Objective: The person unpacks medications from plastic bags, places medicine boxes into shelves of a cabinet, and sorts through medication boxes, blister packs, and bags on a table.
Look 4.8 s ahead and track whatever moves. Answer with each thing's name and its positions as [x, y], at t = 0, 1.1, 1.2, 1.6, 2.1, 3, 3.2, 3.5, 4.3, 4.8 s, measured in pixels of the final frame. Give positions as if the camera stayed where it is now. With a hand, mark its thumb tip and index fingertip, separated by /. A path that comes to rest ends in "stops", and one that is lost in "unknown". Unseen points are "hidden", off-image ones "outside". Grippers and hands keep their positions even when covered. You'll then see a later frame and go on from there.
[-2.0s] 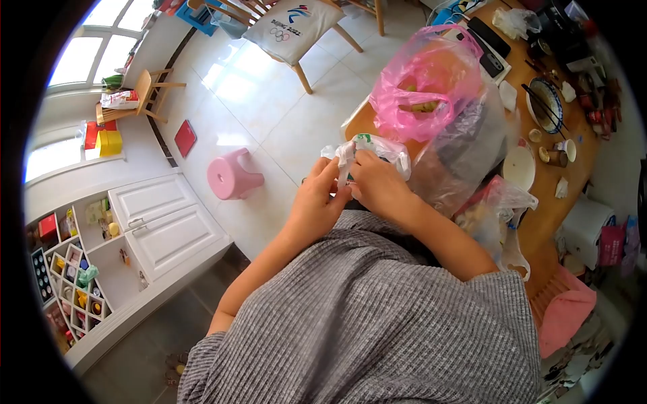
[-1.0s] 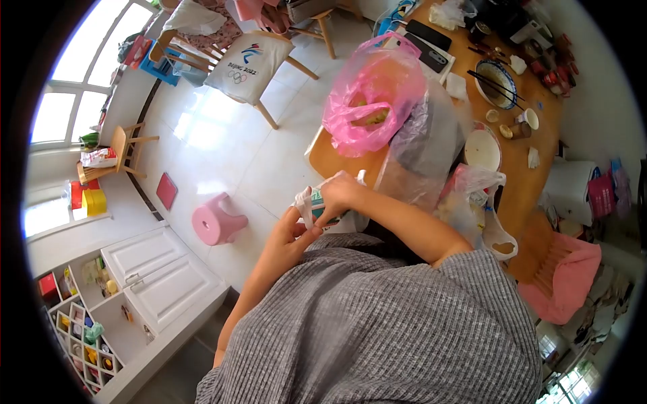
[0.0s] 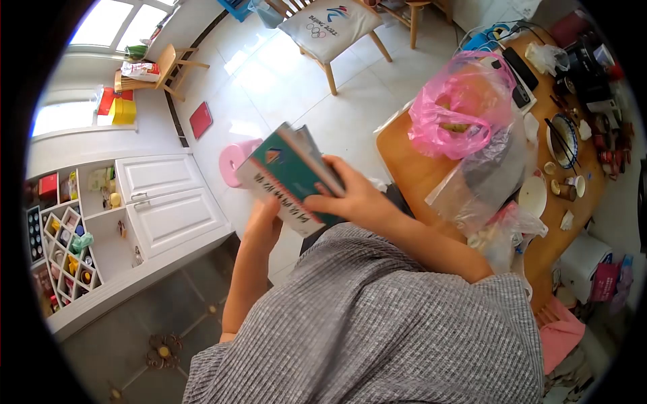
white plastic bag with green logo: hidden [374, 177] [362, 178] [343, 165] [319, 165] [293, 184] [316, 186] [274, 201] [307, 122] [272, 52]
pair of teal medicine boxes: [293, 180] [301, 193] [286, 191] [257, 193] [231, 239] [250, 189] [269, 185] [302, 169] [356, 165] [307, 105]
white medicine box with green label: hidden hidden [339, 184] [318, 182] [318, 199] [352, 180] [372, 178] [355, 208] [406, 181] [322, 106]
left hand: [267, 186]/[277, 167] [272, 200]/[294, 180] [259, 199]/[280, 181] [230, 206]/[249, 184] [223, 238]/[233, 217] [229, 198]/[247, 173] [254, 192]/[264, 177] [303, 188]/[307, 179] [260, 93]/[266, 80] [233, 48]/[242, 42]
right hand: [306, 197]/[311, 164] [336, 196]/[343, 177] [342, 194]/[344, 176] [335, 188]/[324, 163] [338, 199]/[326, 191] [372, 175]/[364, 159] [392, 162]/[369, 157] [376, 181]/[344, 177] [435, 164]/[393, 149] [375, 114]/[345, 99]

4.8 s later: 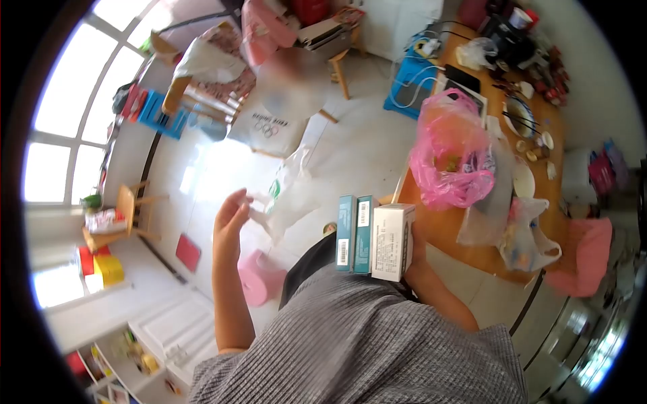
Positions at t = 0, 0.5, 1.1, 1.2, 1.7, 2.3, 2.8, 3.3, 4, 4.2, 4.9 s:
white plastic bag with green logo: [286, 194] [295, 178] [370, 108] [377, 95] [390, 61] [393, 51] [398, 51] [391, 73] [408, 78] [426, 60] [407, 72]
pair of teal medicine boxes: [355, 234] [358, 208] [413, 227] hidden hidden hidden hidden hidden hidden hidden hidden
white medicine box with green label: [392, 241] [392, 226] [441, 237] [434, 224] [429, 200] [442, 159] stops
left hand: [244, 205]/[245, 192] [275, 154]/[280, 144] [349, 79]/[357, 76] [357, 68]/[364, 66] [378, 40]/[385, 45] outside outside/[386, 3] [397, 38]/[397, 42] [398, 38]/[409, 41] [405, 11]/[422, 16] [428, 27]/[440, 33]
right hand: [420, 218]/[382, 213] [416, 221]/[392, 210] [450, 252]/[446, 240] [441, 238]/[439, 229] [433, 219]/[429, 235] [371, 100]/[383, 102] [400, 86]/[409, 86] [398, 112]/[399, 118] [412, 141]/[422, 135] [424, 128]/[437, 126] [429, 142]/[443, 149]

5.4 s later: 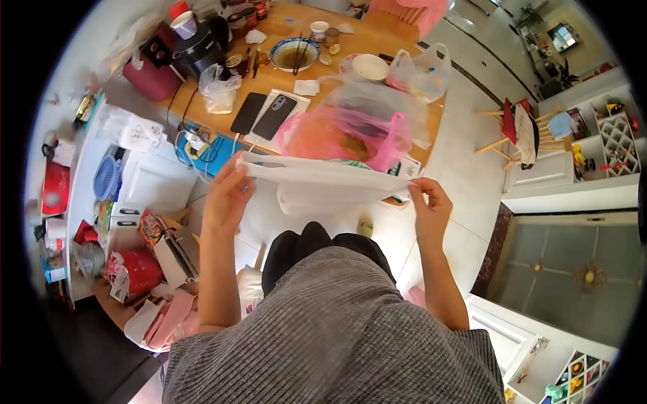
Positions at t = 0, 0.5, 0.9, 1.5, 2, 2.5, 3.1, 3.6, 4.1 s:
white plastic bag with green logo: [326, 183] [299, 214] [248, 226] [314, 212] [308, 215] [321, 236] [298, 214] [338, 196] [353, 173]
left hand: [242, 167]/[244, 152] [286, 194]/[279, 166] [313, 215]/[309, 193] [300, 209]/[301, 189] [333, 222]/[322, 195] [324, 218]/[322, 199] [240, 167]/[240, 171] [217, 159]/[243, 140] [298, 193]/[305, 187]
right hand: [413, 188]/[413, 183] [360, 212]/[360, 200] [321, 209]/[322, 209] [333, 214]/[338, 209] [336, 214]/[339, 209] [333, 225]/[336, 212] [386, 219]/[380, 218] [418, 175]/[410, 178] [421, 169]/[412, 159]

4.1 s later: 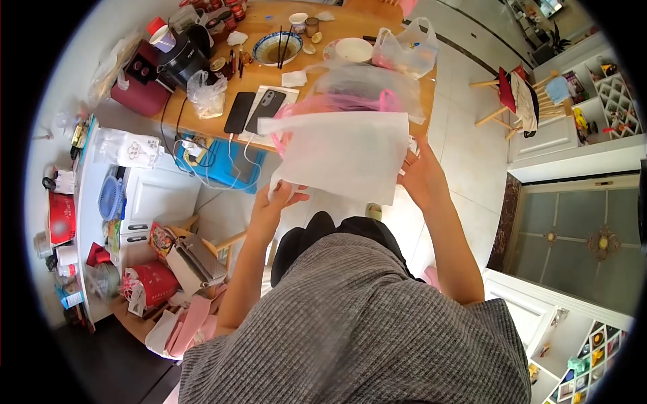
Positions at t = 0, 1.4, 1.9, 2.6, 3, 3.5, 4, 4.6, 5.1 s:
white plastic bag with green logo: [344, 155] [315, 201] [327, 175] [343, 169] [360, 125] [366, 127] [369, 131] [385, 152] [379, 167]
left hand: [290, 182]/[298, 175] [243, 212]/[244, 183] [226, 160]/[234, 161] [308, 163]/[308, 154] [296, 106]/[285, 89] [342, 168]/[348, 169] [347, 182]/[350, 179] [359, 138]/[348, 117] [349, 157]/[357, 142]
right hand: [413, 142]/[404, 133] [407, 202]/[404, 184] [421, 163]/[416, 167] [418, 144]/[406, 146] [427, 144]/[415, 135] [408, 166]/[400, 158] [418, 169]/[409, 163] [412, 184]/[405, 175] [428, 187]/[417, 180]

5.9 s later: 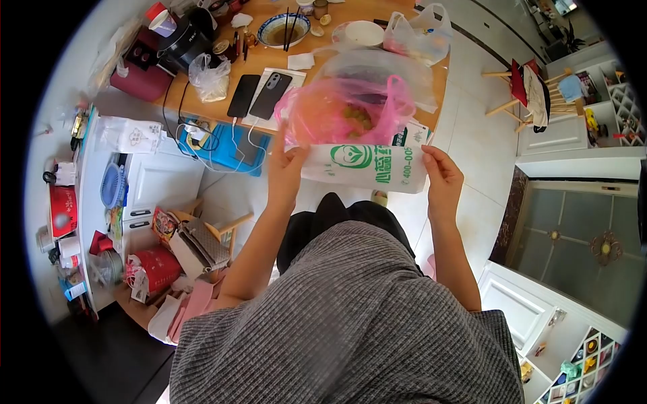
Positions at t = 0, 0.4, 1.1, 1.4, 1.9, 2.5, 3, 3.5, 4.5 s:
white plastic bag with green logo: [362, 167] [359, 157] [352, 180] [347, 165] [325, 165] [317, 172] [317, 181] [288, 181] [311, 142]
left hand: [311, 147]/[290, 124] [326, 166]/[317, 143] [316, 174]/[313, 166] [285, 145]/[274, 136] [329, 171]/[338, 161] [250, 148]/[261, 134] [285, 161]/[290, 156] [264, 151]/[285, 143] [313, 118]/[327, 112]
right hand: [426, 156]/[425, 147] [421, 167]/[423, 158] [400, 176]/[386, 174] [395, 174]/[380, 171] [358, 187]/[353, 177] [371, 186]/[364, 180] [364, 196]/[351, 188] [343, 224]/[323, 218] [359, 218]/[338, 213]

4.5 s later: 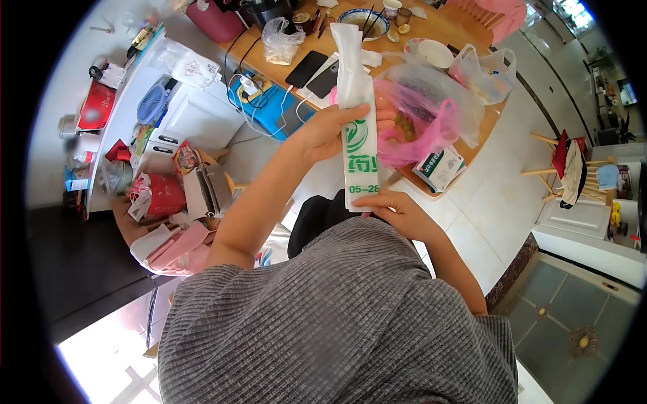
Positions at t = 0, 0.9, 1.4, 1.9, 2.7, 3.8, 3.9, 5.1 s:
white plastic bag with green logo: [358, 126] [385, 192] [376, 155] [339, 98] [337, 97] [347, 111] [348, 111] [349, 142]
left hand: [368, 105]/[381, 106] [377, 209]/[391, 182] [373, 143]/[388, 151] [337, 138]/[346, 125] [315, 137]/[339, 101] [338, 148]/[350, 116] [333, 146]/[349, 113] [352, 159]/[369, 146]
right hand: [374, 210]/[357, 198] [400, 203]/[388, 192] [385, 180]/[377, 174] [354, 132]/[346, 118] [347, 106]/[337, 103] [358, 140]/[352, 137] [359, 139]/[351, 137] [373, 122]/[361, 120]

